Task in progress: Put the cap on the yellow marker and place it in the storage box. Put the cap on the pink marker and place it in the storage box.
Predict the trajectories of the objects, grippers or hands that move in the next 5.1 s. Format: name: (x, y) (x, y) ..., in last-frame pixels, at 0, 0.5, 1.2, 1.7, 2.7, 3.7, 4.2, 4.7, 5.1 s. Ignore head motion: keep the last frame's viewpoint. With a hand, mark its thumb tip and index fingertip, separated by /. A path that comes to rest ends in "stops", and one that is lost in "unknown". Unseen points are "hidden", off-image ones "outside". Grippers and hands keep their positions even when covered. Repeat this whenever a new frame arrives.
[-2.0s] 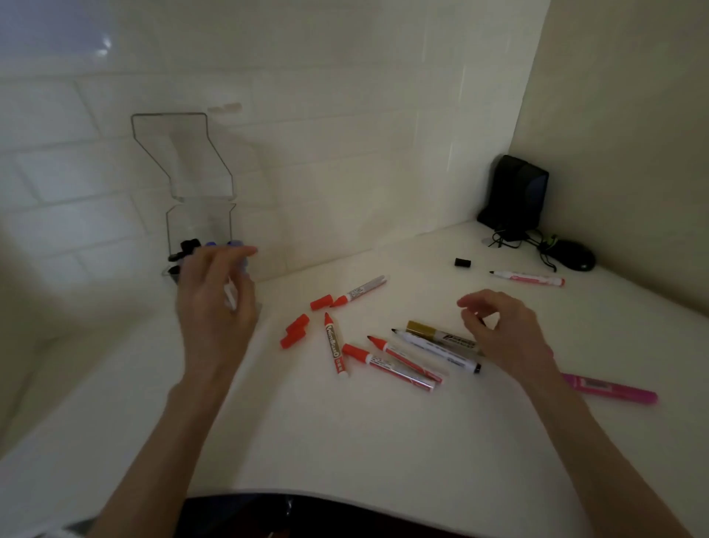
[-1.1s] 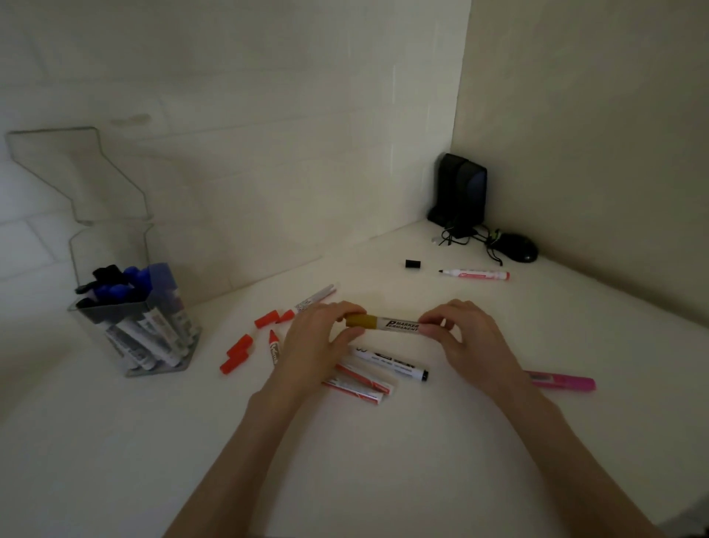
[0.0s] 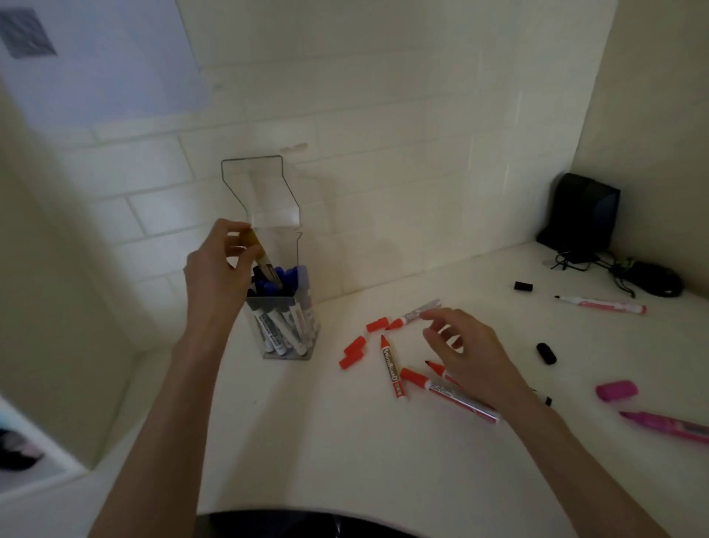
yellow-capped paint marker: (264, 262) (281, 271) (285, 281) stops
black marker cap: (546, 353) (546, 353) (528, 345) (473, 342) (437, 324) (429, 321) (436, 320) (449, 329) (451, 346)
white marker with black lettering: (542, 398) (542, 398) (542, 398) (542, 398) (504, 329) (519, 322) (509, 325) (505, 333) (503, 342)
left hand: (255, 248)/(252, 232) (275, 264)/(272, 276) (387, 312)/(402, 295) (464, 337)/(464, 332) (435, 329)/(438, 316) (424, 319)/(426, 317) (427, 318)/(435, 318) (441, 332)/(444, 325) (443, 344)/(462, 335)
right hand: (428, 332)/(420, 319) (570, 319)/(554, 308) (517, 346)/(514, 334) (473, 351)/(474, 335) (499, 341)/(489, 326) (515, 334)/(504, 321) (502, 338)/(492, 324) (492, 344)/(483, 328) (492, 351)/(484, 338)

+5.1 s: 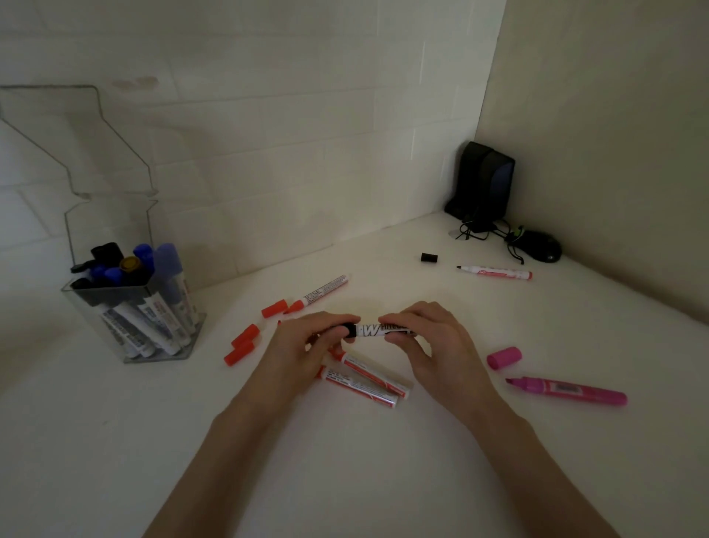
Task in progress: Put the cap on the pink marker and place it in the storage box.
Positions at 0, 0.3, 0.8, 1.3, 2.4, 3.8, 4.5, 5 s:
black marker cap: (347, 331) (348, 332) (346, 321) (155, 209) hidden hidden hidden hidden
white marker with black lettering: (385, 331) (384, 332) (388, 324) (207, 235) hidden hidden hidden hidden
pink marker cap: (504, 357) (504, 357) (504, 357) (504, 357) (504, 357) (502, 358) (319, 316) (319, 325)
thick pink marker: (567, 390) (567, 390) (567, 390) (567, 390) (567, 390) (586, 387) (394, 312) (365, 325)
left hand: (340, 328)/(359, 317) (342, 332)/(358, 323) (339, 322)/(346, 310) (155, 213)/(159, 196) (108, 246)/(111, 244) (514, 358)/(506, 346) (324, 326)/(327, 307) (320, 332)/(329, 315)
right hand: (390, 332)/(383, 318) (392, 332)/(383, 320) (389, 329)/(381, 312) (332, 330)/(333, 283) (384, 312)/(377, 292) (581, 399)/(581, 386) (398, 320)/(390, 301) (360, 325)/(356, 313)

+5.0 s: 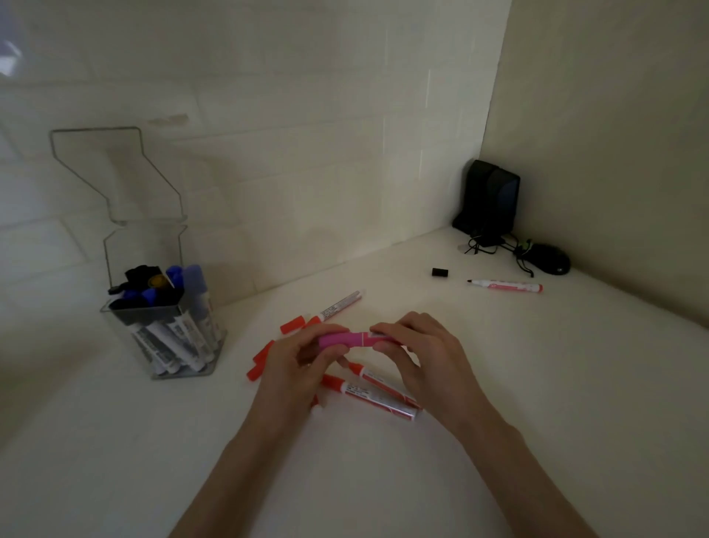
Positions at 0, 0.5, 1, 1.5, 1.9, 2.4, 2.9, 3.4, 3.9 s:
pink marker cap: (338, 341) (329, 333) (322, 329) (336, 327) (320, 318) (323, 325) (338, 345) (336, 342) (342, 335)
thick pink marker: (382, 339) (373, 337) (368, 333) (375, 327) (388, 315) (377, 327) (376, 342) stops
left hand: (339, 347)/(348, 331) (340, 338)/(340, 327) (330, 341)/(328, 316) (340, 332)/(342, 322) (320, 322)/(323, 304) (324, 329)/(323, 317) (347, 355)/(338, 335) (276, 300)/(329, 307) (327, 311)/(347, 321)
right hand: (378, 340)/(374, 328) (367, 340)/(361, 325) (365, 338)/(356, 319) (379, 328)/(371, 315) (397, 318)/(390, 301) (388, 325)/(383, 310) (385, 337)/(376, 326) (380, 344)/(371, 329) (375, 346)/(362, 339)

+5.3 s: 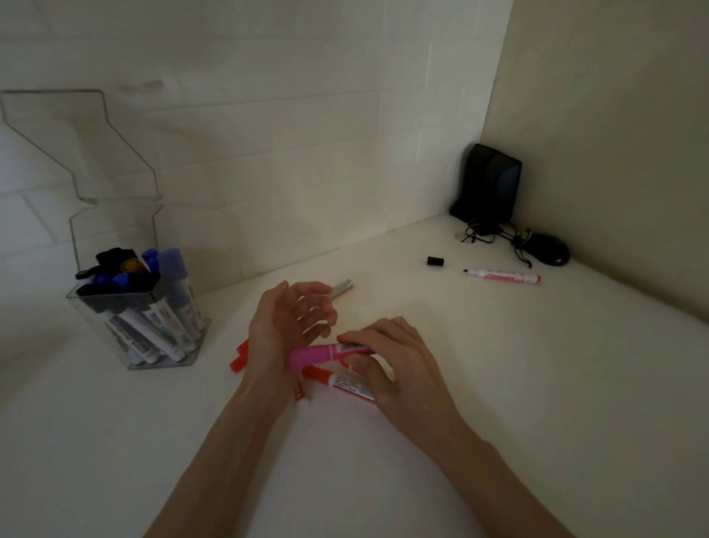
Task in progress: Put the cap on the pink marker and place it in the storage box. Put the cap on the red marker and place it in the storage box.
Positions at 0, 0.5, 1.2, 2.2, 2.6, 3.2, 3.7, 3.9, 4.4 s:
pink marker cap: (310, 356) (319, 320) outside (100, 240) (131, 256) stops
thick pink marker: (350, 351) (363, 330) (42, 212) hidden hidden hidden hidden hidden hidden
small black marker cap: (435, 262) (435, 262) (435, 262) (435, 262) (435, 262) (439, 261) (390, 271) (315, 308) (289, 331)
white marker with pink-red label: (503, 275) (503, 275) (503, 275) (503, 275) (503, 275) (501, 284) (489, 257) (417, 277) (350, 330)
left hand: (292, 284)/(331, 295) (334, 338)/(333, 322) (26, 196)/outside (114, 260)/(119, 267) (194, 270)/(212, 248) (433, 262)/(438, 241) (393, 273)/(400, 273) (315, 315)/(317, 300) (288, 342)/(290, 323)
right hand: (352, 348)/(346, 337) (359, 337)/(354, 317) (351, 328)/(354, 294) (355, 326)/(356, 300) (408, 315)/(413, 292) (502, 292)/(499, 285) (489, 265)/(483, 259) (418, 280)/(409, 268) (377, 327)/(362, 315)

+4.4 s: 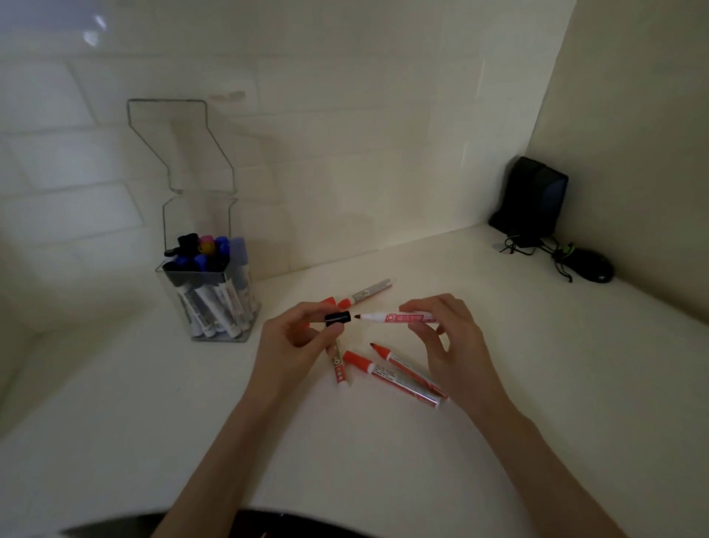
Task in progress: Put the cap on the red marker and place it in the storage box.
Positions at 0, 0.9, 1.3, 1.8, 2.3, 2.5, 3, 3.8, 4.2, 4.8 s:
small black marker cap: (338, 317) (348, 333) (349, 336) (328, 357) (320, 362) (335, 314) (235, 292) (136, 178) (164, 179) (165, 167)
white marker with pink-red label: (399, 317) (386, 334) (386, 338) (365, 351) (358, 355) (378, 324) (285, 315) (177, 208) (194, 228) (196, 222)
left hand: (336, 328)/(338, 311) (349, 341)/(353, 328) (350, 341)/(355, 330) (321, 290)/(378, 304) (323, 293)/(370, 305) (336, 314)/(338, 301) (257, 280)/(251, 256) (153, 174)/(155, 147) (172, 175)/(187, 153) (185, 169)/(184, 149)
right hand: (417, 322)/(405, 309) (404, 334)/(393, 320) (405, 338)/(392, 324) (386, 350)/(368, 333) (376, 353)/(360, 340) (385, 327)/(374, 315) (363, 336)/(359, 304) (394, 319)/(389, 303) stops

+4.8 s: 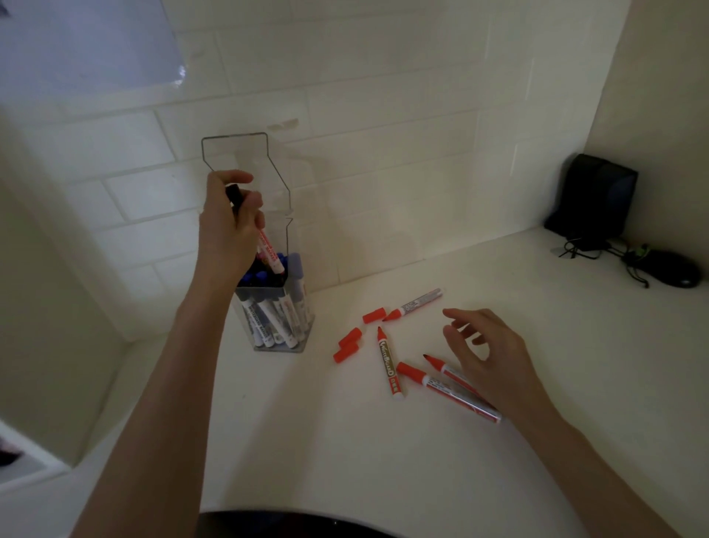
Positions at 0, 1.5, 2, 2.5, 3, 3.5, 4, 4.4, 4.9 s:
small black marker cap: (235, 196) (246, 192) (248, 193) (254, 194) (249, 194) (253, 197) (225, 190) (224, 205) (271, 235)
white marker with pink-red label: (264, 244) (270, 232) (270, 230) (271, 231) (269, 232) (270, 232) (253, 235) (251, 244) (273, 260)
uncapped red marker: (460, 378) (460, 378) (460, 378) (460, 378) (460, 378) (464, 373) (471, 358) stops
left hand: (250, 196)/(249, 178) (250, 204)/(250, 176) (261, 204)/(243, 183) (263, 215)/(249, 181) (260, 224)/(240, 184) (267, 234)/(245, 185) (251, 226)/(217, 174) (250, 246)/(218, 191) (264, 254)/(272, 233)
right hand: (451, 330)/(444, 314) (449, 334)/(443, 317) (450, 335)/(444, 318) (453, 338)/(449, 321) (473, 344)/(470, 345) (462, 378)/(472, 377) (469, 368)/(476, 366) stops

